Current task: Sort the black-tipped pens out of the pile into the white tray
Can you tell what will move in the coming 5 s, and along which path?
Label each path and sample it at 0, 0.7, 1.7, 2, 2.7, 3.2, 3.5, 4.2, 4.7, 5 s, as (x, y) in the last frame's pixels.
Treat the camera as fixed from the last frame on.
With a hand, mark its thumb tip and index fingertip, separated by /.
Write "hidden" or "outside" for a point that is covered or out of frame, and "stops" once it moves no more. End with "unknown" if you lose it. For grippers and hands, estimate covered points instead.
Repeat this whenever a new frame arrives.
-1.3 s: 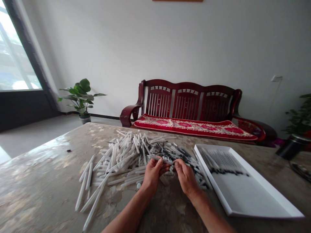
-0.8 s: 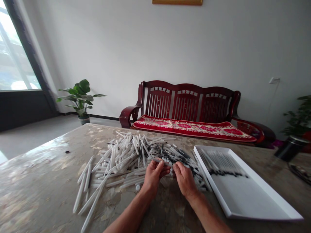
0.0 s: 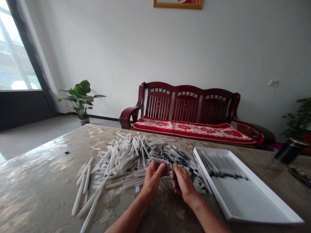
translucent white pen: (162, 164) (150, 159) (155, 154) (166, 163) (170, 166) (159, 153) (148, 153) (154, 165) (154, 160) (156, 162)
left hand: (166, 164)/(163, 164) (156, 157)/(154, 159) (158, 159)/(160, 158) (166, 166)/(169, 163) (166, 169)/(169, 167) (160, 158)/(162, 159) (149, 153)/(151, 154) (156, 162)/(156, 162) (158, 160)/(157, 158) (160, 162)/(158, 161)
right hand: (174, 162)/(172, 178) (176, 176)/(171, 172) (177, 167)/(175, 164) (184, 157)/(183, 157) (177, 160)/(177, 161) (171, 163)/(170, 162) (161, 181)/(159, 172) (163, 177)/(163, 176) (183, 170)/(184, 172) (183, 170)/(182, 171)

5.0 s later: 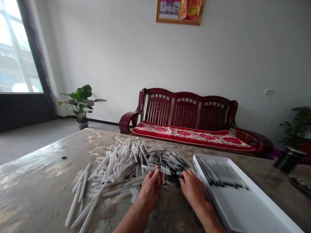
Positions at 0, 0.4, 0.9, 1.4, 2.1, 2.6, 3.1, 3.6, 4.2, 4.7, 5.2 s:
translucent white pen: (155, 170) (155, 171) (156, 171) (157, 172) (155, 171) (157, 173) (160, 173) (206, 162) (211, 170) hidden hidden
left hand: (159, 169)/(157, 168) (161, 170)/(158, 170) (162, 170)/(159, 170) (164, 171)/(162, 171) (162, 171)/(160, 171) (164, 171)/(162, 175) (166, 174)/(164, 172) (166, 173)/(164, 172) (167, 175)/(165, 174) (165, 173)/(165, 173) (141, 162)/(144, 163)
right hand: (183, 178)/(182, 179) (176, 175)/(174, 177) (176, 176)/(175, 177) (177, 178)/(175, 180) (175, 174)/(173, 176) (176, 173)/(173, 178) (173, 178)/(172, 183) (210, 166)/(208, 171) (216, 176)/(218, 182) (218, 176)/(219, 182) (159, 178)/(157, 175)

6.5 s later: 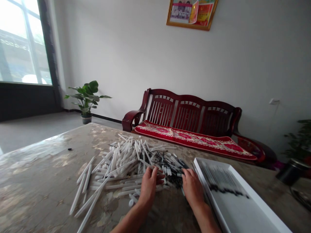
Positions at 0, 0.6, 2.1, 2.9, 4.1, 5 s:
translucent white pen: (150, 166) (150, 165) (148, 164) (153, 167) (159, 171) (159, 171)
left hand: (159, 166)/(158, 170) (159, 166)/(158, 168) (157, 163)/(156, 167) (163, 166)/(160, 169) (167, 172)/(164, 171) (168, 173)/(165, 172)
right hand: (185, 174)/(181, 170) (176, 173)/(176, 174) (179, 177)/(177, 177) (181, 186)/(177, 186) (173, 177)/(171, 175) (174, 177)/(171, 177)

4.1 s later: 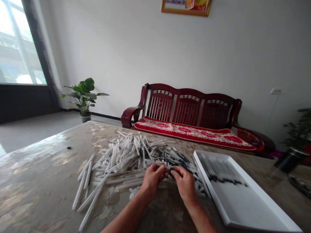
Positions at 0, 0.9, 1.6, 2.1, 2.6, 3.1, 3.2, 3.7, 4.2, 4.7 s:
translucent white pen: (158, 164) (159, 165) (159, 166) (162, 167) (161, 165) (161, 166) (160, 166) (149, 159) (163, 160) (174, 168)
left hand: (166, 165)/(163, 165) (167, 166)/(164, 166) (169, 166)/(165, 167) (171, 169)/(167, 169) (170, 167)/(165, 168) (170, 169)/(166, 170) (170, 169)/(166, 171) (157, 159)/(156, 162) (161, 167)/(164, 167) (164, 172)/(167, 171)
right hand: (173, 170)/(170, 168) (173, 170)/(170, 170) (173, 170)/(170, 172) (174, 169)/(172, 177) (174, 168)/(171, 176) (172, 171)/(171, 180) (172, 170)/(171, 181) (171, 183)/(168, 182) (177, 170)/(173, 165) (184, 162)/(181, 161)

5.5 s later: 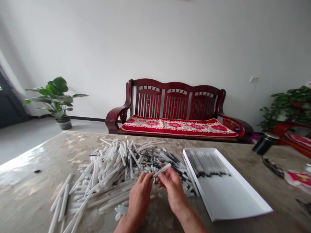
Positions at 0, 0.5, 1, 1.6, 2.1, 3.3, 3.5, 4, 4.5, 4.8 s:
translucent white pen: (161, 171) (182, 163) (203, 161) hidden hidden hidden hidden hidden hidden hidden
thin pen refill: hidden hidden hidden hidden hidden hidden hidden (174, 159) (160, 179) (160, 179)
left hand: (151, 179)/(156, 175) (155, 181)/(156, 174) (151, 178)/(153, 174) (144, 173)/(146, 171) (146, 175)/(149, 173) (147, 172)/(151, 176) (144, 169)/(146, 173) (143, 168)/(143, 171) stops
right hand: (161, 172)/(160, 167) (180, 162)/(179, 164) (204, 160)/(203, 162) (187, 159)/(184, 159) (174, 162)/(175, 162) (169, 168)/(165, 167) (179, 159)/(178, 159) (179, 160)/(179, 162) (167, 180)/(163, 182) (166, 180)/(162, 182)

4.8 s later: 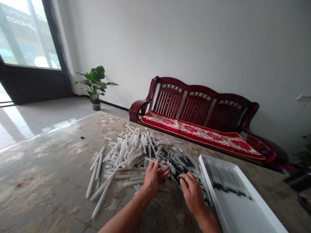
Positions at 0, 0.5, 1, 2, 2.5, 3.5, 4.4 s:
translucent white pen: (156, 163) (161, 165) (160, 163) (161, 163) (163, 165) (162, 166) (165, 166)
left hand: (159, 159)/(159, 163) (166, 163)/(165, 167) (167, 163)/(164, 165) (167, 163)/(164, 163) (169, 164)/(166, 165) (168, 163)/(164, 165) (170, 165)/(166, 166)
right hand: (182, 178)/(178, 179) (180, 177)/(176, 176) (177, 162)/(174, 157) (177, 171)/(178, 170) (178, 171)/(178, 169) (177, 170)/(178, 166) (179, 168)/(175, 174)

